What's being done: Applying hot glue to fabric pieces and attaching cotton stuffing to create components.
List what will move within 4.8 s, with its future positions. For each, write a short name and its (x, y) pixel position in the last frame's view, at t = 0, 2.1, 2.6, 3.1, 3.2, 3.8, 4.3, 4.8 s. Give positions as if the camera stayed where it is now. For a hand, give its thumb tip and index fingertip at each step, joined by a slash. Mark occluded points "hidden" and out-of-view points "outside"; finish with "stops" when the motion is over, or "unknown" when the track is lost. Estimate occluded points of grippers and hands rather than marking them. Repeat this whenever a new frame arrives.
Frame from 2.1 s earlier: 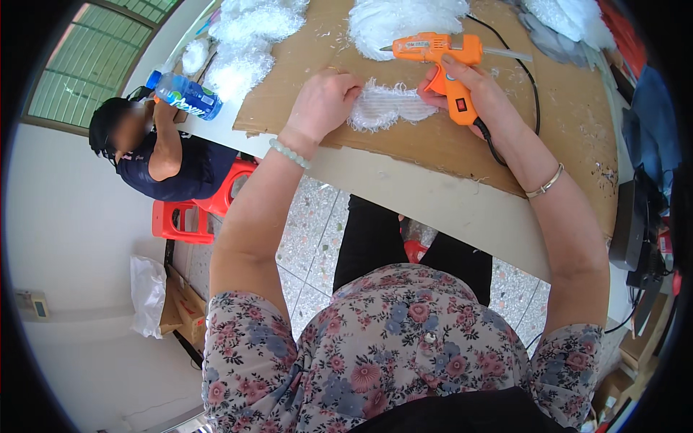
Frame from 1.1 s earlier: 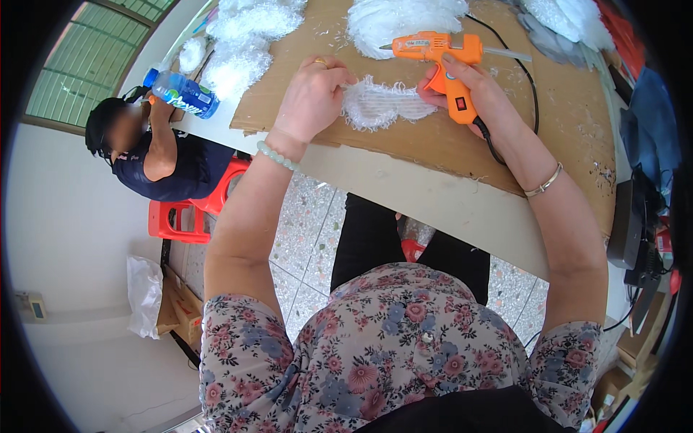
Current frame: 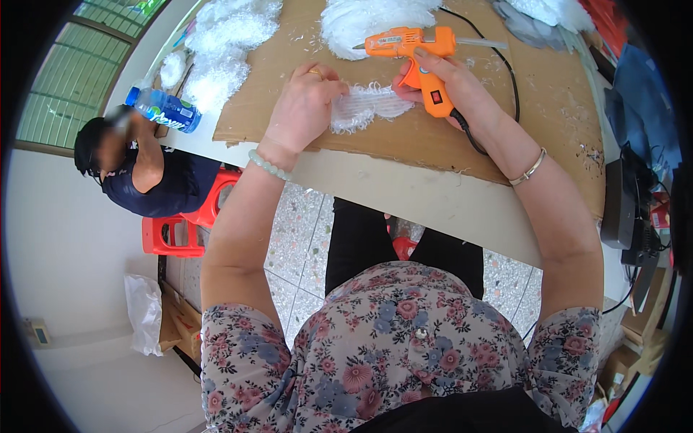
orange hot glue gun: (419, 52) (488, 95) (489, 98) (489, 104) (489, 105) (479, 109) (464, 112) (510, 63)
white fuzzy fabric piece: (368, 105) (409, 104) (408, 106) (407, 106) (407, 106) (403, 108) (390, 109) (387, 104)
left hand: (321, 88)/(343, 83) (386, 96)/(400, 93) (383, 94)/(400, 92) (385, 95)/(400, 92) (384, 93)/(400, 91) (380, 88)/(400, 88) (377, 81)/(397, 80) (370, 77)/(386, 68)
right hand: (418, 49)/(405, 71) (484, 119)/(485, 120) (485, 123)/(488, 117) (486, 129)/(489, 124) (485, 131)/(489, 128) (475, 137)/(477, 129) (462, 142)/(466, 132) (517, 87)/(505, 97)

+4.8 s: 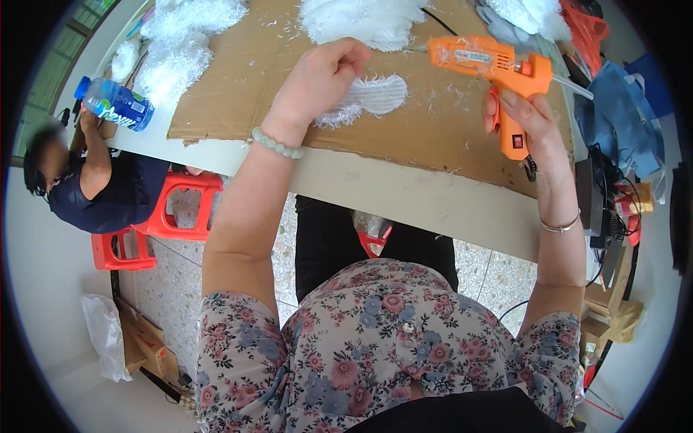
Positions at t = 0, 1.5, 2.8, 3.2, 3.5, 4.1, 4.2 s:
orange hot glue gun: (500, 69) (412, 36) (404, 31) (403, 32) (402, 33) (390, 40) (391, 41)
white fuzzy fabric piece: (362, 99) (317, 94) (322, 94) (316, 92) (325, 96) (340, 94) (344, 96)
left hand: (346, 70)/(363, 61) (294, 97)/(296, 89) (319, 98)/(327, 97) (321, 95)/(333, 75) (316, 94)/(324, 93) (329, 102)/(345, 91) (332, 101)/(348, 91)
right hand: (505, 91)/(490, 99) (405, 32)/(390, 45) (401, 28)/(387, 40) (399, 28)/(385, 42) (395, 30)/(383, 43) (389, 39)/(370, 53) (389, 42)/(371, 55)

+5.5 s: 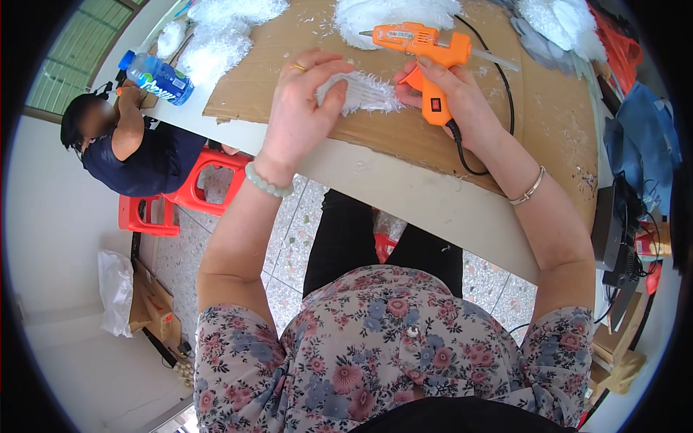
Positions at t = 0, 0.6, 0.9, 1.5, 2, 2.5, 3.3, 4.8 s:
orange hot glue gun: (430, 53) (421, 52) (440, 38) (430, 52) (428, 54) (433, 56) (428, 57) (407, 45)
left hand: (337, 81)/(348, 66) (369, 102)/(372, 89) (265, 74)/(263, 74) (335, 106)/(352, 95) (302, 76)/(301, 56) (333, 91)/(335, 83) (357, 98)/(355, 97) (366, 120)/(370, 104)
right hand: (423, 60)/(407, 64) (416, 62)/(400, 65) (436, 53)/(413, 55) (427, 63)/(406, 69) (422, 65)/(403, 72) (427, 66)/(407, 69) (421, 68)/(401, 70) (401, 52)/(385, 55)

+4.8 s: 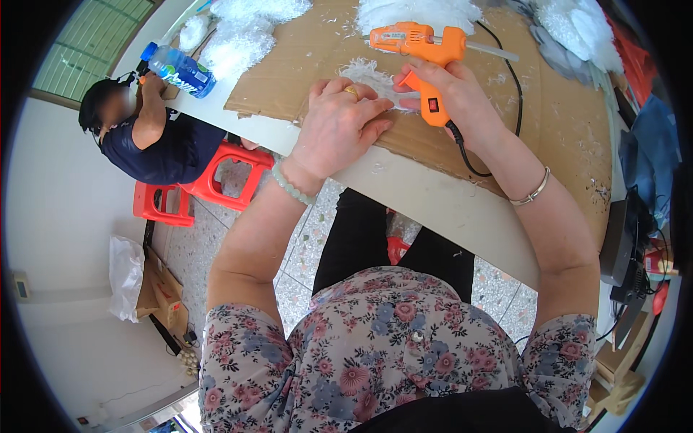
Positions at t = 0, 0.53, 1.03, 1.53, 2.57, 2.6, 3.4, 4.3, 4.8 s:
orange hot glue gun: (426, 50) (454, 42) (452, 44) (442, 52) (454, 52) (455, 51) (451, 60) (505, 141) (535, 150)
white fuzzy fabric piece: (377, 84) (384, 90) (384, 90) (384, 94) (236, 31) (233, 24) (237, 48) stops
left hand: (384, 123)/(388, 107) (347, 64)/(363, 52) (317, 56)/(324, 43) (352, 80)/(347, 78) (226, 39)/(222, 33) (210, 38)/(204, 35) (207, 48)/(190, 44) (385, 89)/(401, 89) (406, 122)/(416, 112)
right hand: (419, 56)/(403, 59) (442, 44)/(427, 45) (439, 49)/(424, 49) (429, 57)/(420, 60) (441, 54)/(433, 57) (442, 55)/(434, 58) (449, 68)/(439, 69) (533, 158)/(527, 128) (437, 130)/(433, 111)

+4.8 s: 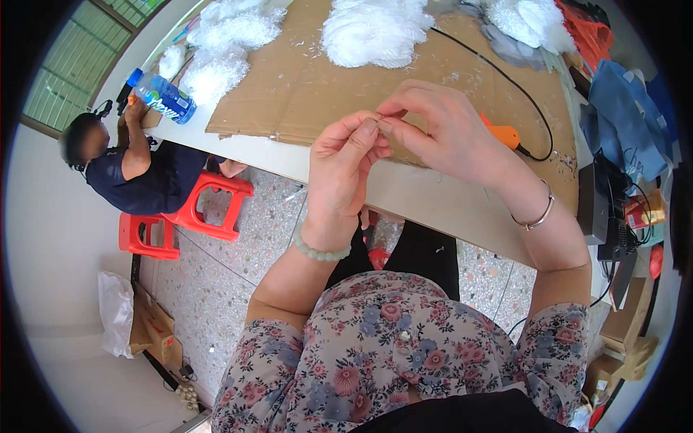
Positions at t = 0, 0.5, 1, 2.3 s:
left hand: (367, 123)/(375, 113) (385, 128)/(390, 123) (389, 131)/(390, 120) (355, 128)/(366, 119)
right hand: (395, 126)/(390, 110) (406, 127)/(417, 122) (409, 123)/(416, 114) (404, 132)/(403, 125)

